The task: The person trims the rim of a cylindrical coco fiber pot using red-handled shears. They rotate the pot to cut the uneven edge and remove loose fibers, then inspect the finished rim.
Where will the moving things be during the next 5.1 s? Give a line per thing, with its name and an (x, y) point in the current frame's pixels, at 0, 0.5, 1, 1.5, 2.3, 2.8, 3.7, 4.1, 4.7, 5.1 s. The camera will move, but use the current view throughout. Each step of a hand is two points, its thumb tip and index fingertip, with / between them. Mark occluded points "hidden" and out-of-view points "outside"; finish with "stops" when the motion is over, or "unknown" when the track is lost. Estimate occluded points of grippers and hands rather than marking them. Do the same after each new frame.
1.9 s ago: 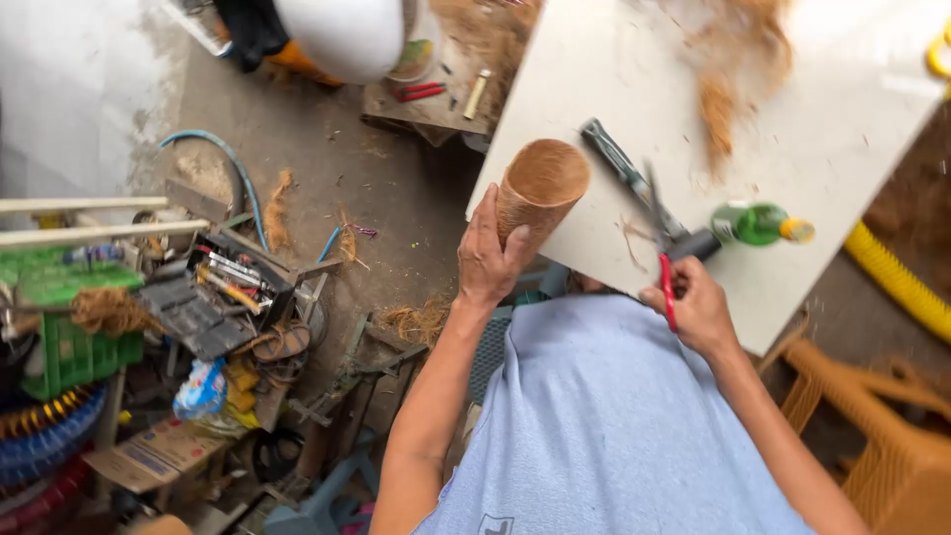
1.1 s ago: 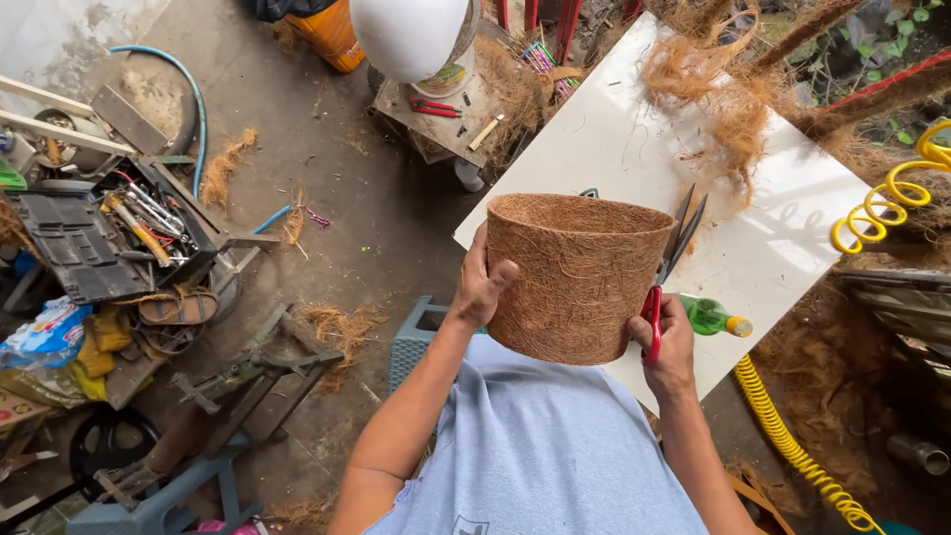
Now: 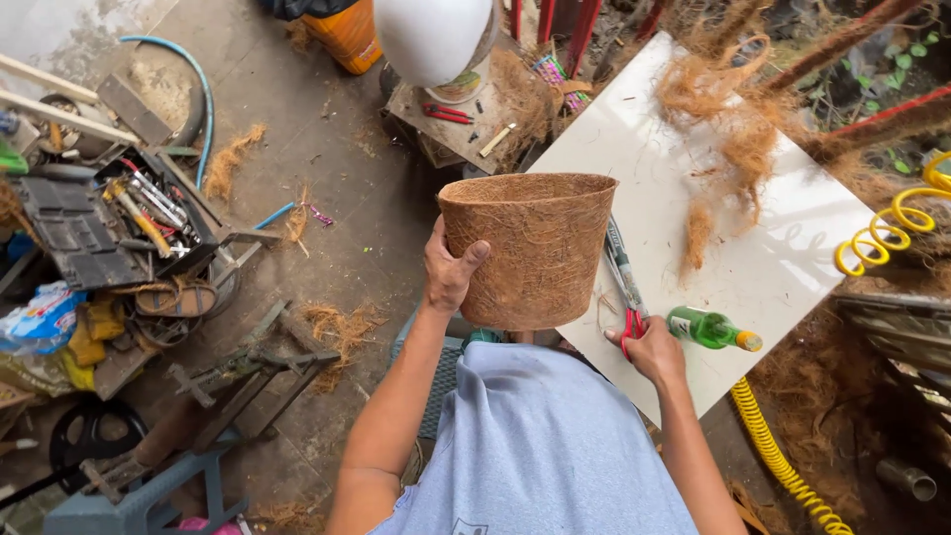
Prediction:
coco fiber pot: (528, 250) (537, 274) (548, 369) (562, 396) (579, 354) (576, 286) (585, 287) (588, 286) (595, 287) (596, 286)
red-handled shears: (627, 297) (606, 327) (625, 315) (629, 336) (682, 367) (660, 266) (672, 269) stops
left hand: (492, 241)/(468, 202) (496, 269)/(471, 223) (531, 334)/(553, 282) (554, 358)/(558, 301) (538, 326)/(544, 271) (520, 296)/(496, 251) (532, 289)/(505, 240) (537, 290)/(508, 243) (544, 288)/(518, 242) (545, 291)/(516, 244)
right hand: (608, 336)/(640, 335) (595, 338)/(617, 330) (644, 370)/(638, 336) (650, 387)/(643, 359) (659, 360)/(649, 333) (646, 315)/(649, 283) (655, 318)/(661, 285) stops

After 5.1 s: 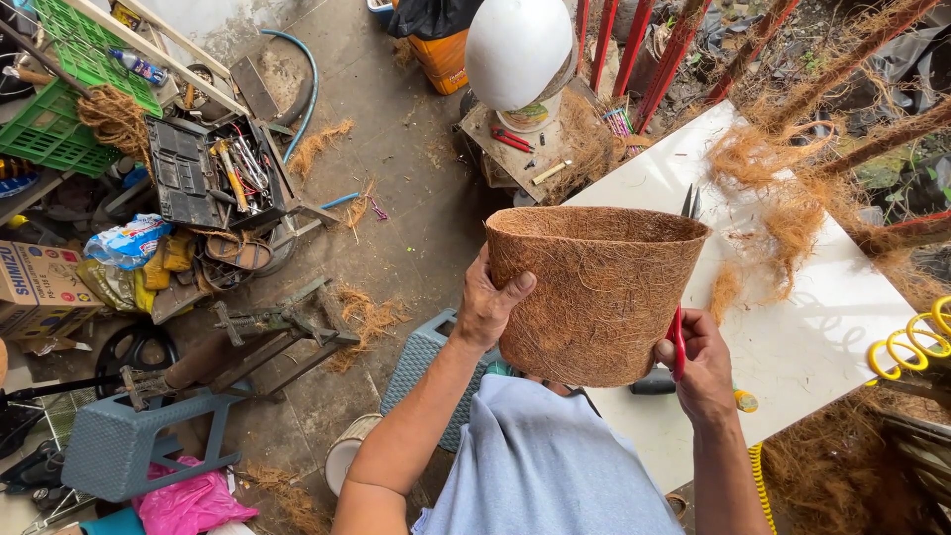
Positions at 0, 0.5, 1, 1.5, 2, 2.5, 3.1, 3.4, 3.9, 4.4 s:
coco fiber pot: (594, 294) (594, 293) (598, 300) (595, 302) (619, 317) (632, 325) (640, 334) (641, 334) (584, 348) (560, 385)
red-handled shears: (681, 305) (680, 305) (681, 315) (704, 295) (734, 294) (752, 310) (775, 309) (779, 312) (754, 315) (641, 384)
left hand: (541, 278)/(527, 234) (542, 275)/(530, 235) (546, 288)/(536, 235) (543, 285)/(538, 238) (566, 290)/(569, 255) (580, 296)/(573, 258) (597, 306)/(589, 274) (591, 307)/(586, 281) (570, 310)/(577, 276) (581, 341)/(591, 316)
right hand: (653, 345)/(666, 321) (654, 345)/(667, 321) (658, 352)/(673, 326) (681, 352)/(691, 324) (682, 355)/(703, 328) (691, 358)/(720, 338) (703, 345)/(742, 328) (706, 343)/(747, 328) (729, 379)/(743, 344) (656, 426)/(637, 391)

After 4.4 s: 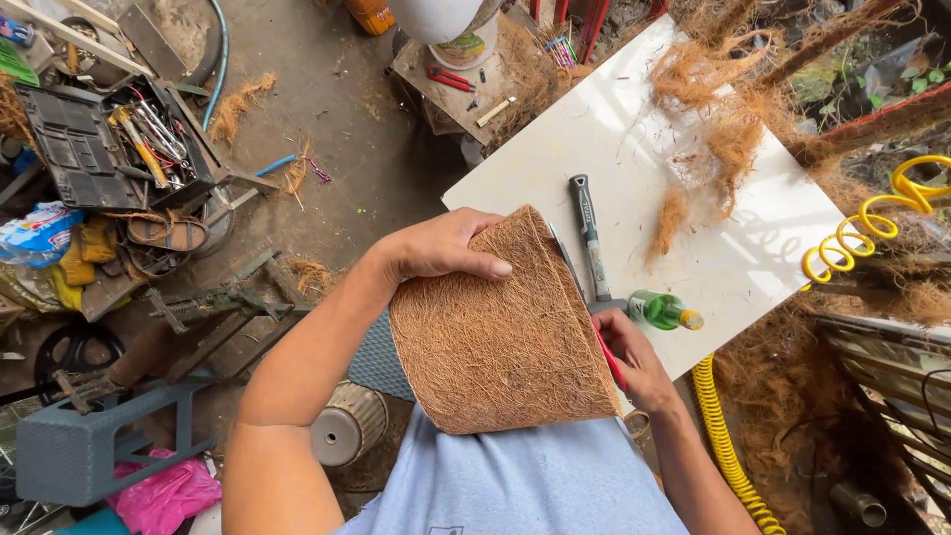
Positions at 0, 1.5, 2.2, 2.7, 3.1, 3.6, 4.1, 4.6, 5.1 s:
coco fiber pot: (502, 330) (553, 239) (557, 252) (511, 303) (515, 308) (519, 318) (522, 324) (527, 326) (533, 325)
red-handled shears: (588, 318) (682, 200) (687, 210) (630, 280) (594, 289) (592, 304) (587, 311) stops
left hand: (517, 282)/(531, 256) (504, 209)/(493, 179) (519, 214)/(510, 185) (514, 254)/(522, 231) (534, 268)/(536, 249) (534, 272)/(544, 247) (537, 279)/(541, 256) (542, 283)/(545, 260) (545, 281)/(549, 260)
right hand: (604, 358)/(586, 325) (628, 243)/(661, 226) (646, 260)/(670, 236) (642, 331)/(628, 305) (605, 346)/(601, 321) (604, 350)/(592, 326) (599, 356)/(593, 336) stops

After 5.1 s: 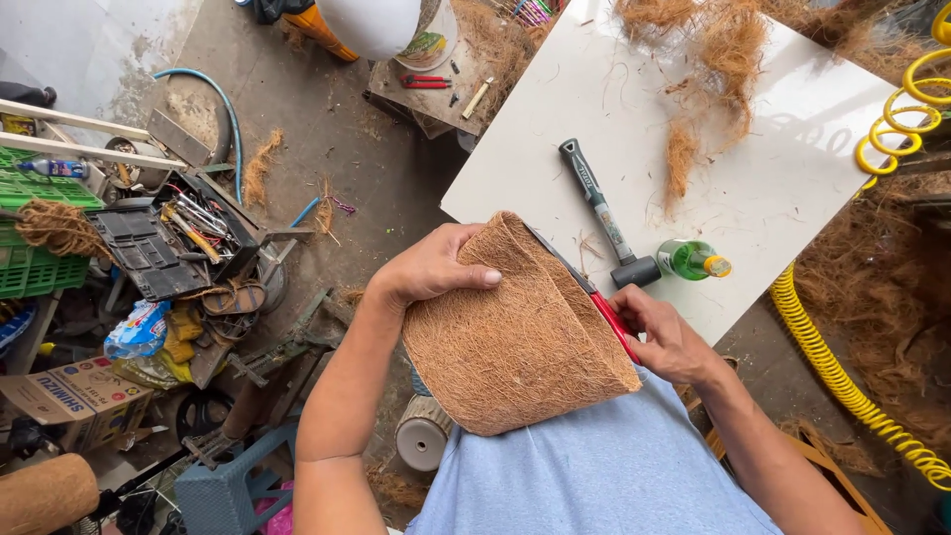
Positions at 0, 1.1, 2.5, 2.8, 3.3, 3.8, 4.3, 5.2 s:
coco fiber pot: (516, 330) (530, 330) (540, 338) (544, 337) (545, 343) (540, 332) (524, 260) (523, 252)
red-handled shears: (591, 291) (590, 281) (600, 280) (602, 277) (601, 282) (607, 268) (621, 210) (621, 178)
left hand: (512, 285)/(519, 258) (513, 231)/(546, 233) (528, 234)/(557, 253) (536, 235)/(561, 259) (536, 237)/(558, 272) (529, 224)/(549, 256) (410, 232)/(431, 198) (467, 268)/(440, 222)
right hand: (611, 337)/(604, 319) (612, 326)/(610, 303) (616, 329)/(620, 304) (617, 327)/(622, 299) (615, 331)/(624, 306) (617, 322)/(620, 297) (602, 281)/(613, 245) (604, 248)/(623, 214)

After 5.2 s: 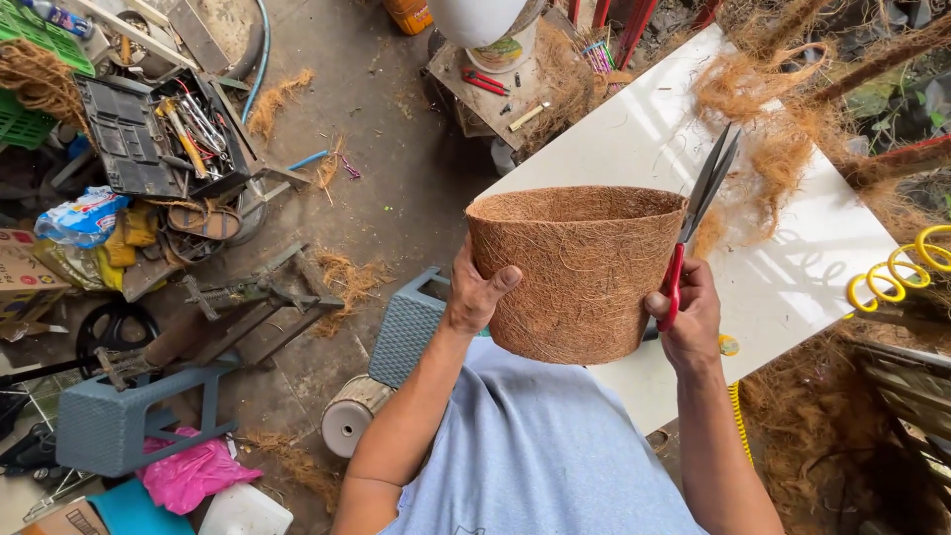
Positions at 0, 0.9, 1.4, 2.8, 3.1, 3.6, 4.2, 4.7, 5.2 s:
coco fiber pot: (575, 273) (552, 318) (568, 322) (589, 319) (588, 322) (592, 325) (593, 328) (600, 330) (602, 334)
red-handled shears: (684, 238) (663, 300) (659, 309) (658, 303) (655, 306) (657, 305) (655, 306) stops
left hand: (529, 270)/(511, 218) (494, 298)/(513, 229) (516, 293)/(533, 241) (532, 285)/(544, 239) (534, 288)/(546, 242) (539, 290)/(551, 247) (542, 291)/(555, 249) (550, 292)/(563, 250) (552, 298)/(565, 255)
right hand: (648, 295)/(670, 270) (693, 362)/(682, 326) (691, 363)/(684, 341) (694, 352)/(682, 336) (694, 354)/(687, 346) (701, 354)/(687, 347) (689, 355)/(687, 349) stops

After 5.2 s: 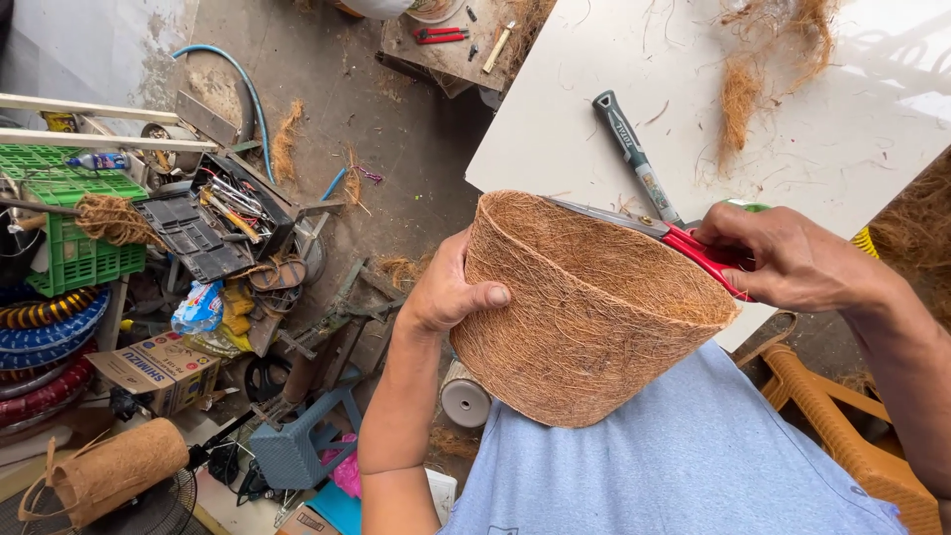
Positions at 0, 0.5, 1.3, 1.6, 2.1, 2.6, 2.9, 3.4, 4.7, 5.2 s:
coco fiber pot: (584, 306) (588, 307) (558, 259) (564, 230) (570, 240) (557, 306) (564, 311) (568, 311) (573, 303) (578, 306)
red-handled shears: (658, 230) (659, 228) (716, 162) (686, 153) (688, 158) (703, 224) (698, 234) (702, 234) (709, 227) (715, 232)
left hand: (505, 296)/(525, 228) (510, 293)/(530, 228) (479, 270)/(470, 196) (504, 249)/(473, 187) (508, 250)/(478, 191) (472, 313)/(481, 232) (481, 312)/(489, 237) (481, 310)/(496, 238) (489, 297)/(504, 228) (500, 294)/(515, 232)
right hand: (714, 276)/(715, 263) (712, 274)/(701, 251) (721, 244)/(710, 202) (666, 237)/(689, 192) (666, 240)/(691, 198) (766, 282)/(746, 245) (763, 287)/(758, 262) (772, 288)/(764, 262) (780, 282)/(771, 257) (774, 289)/(791, 259)

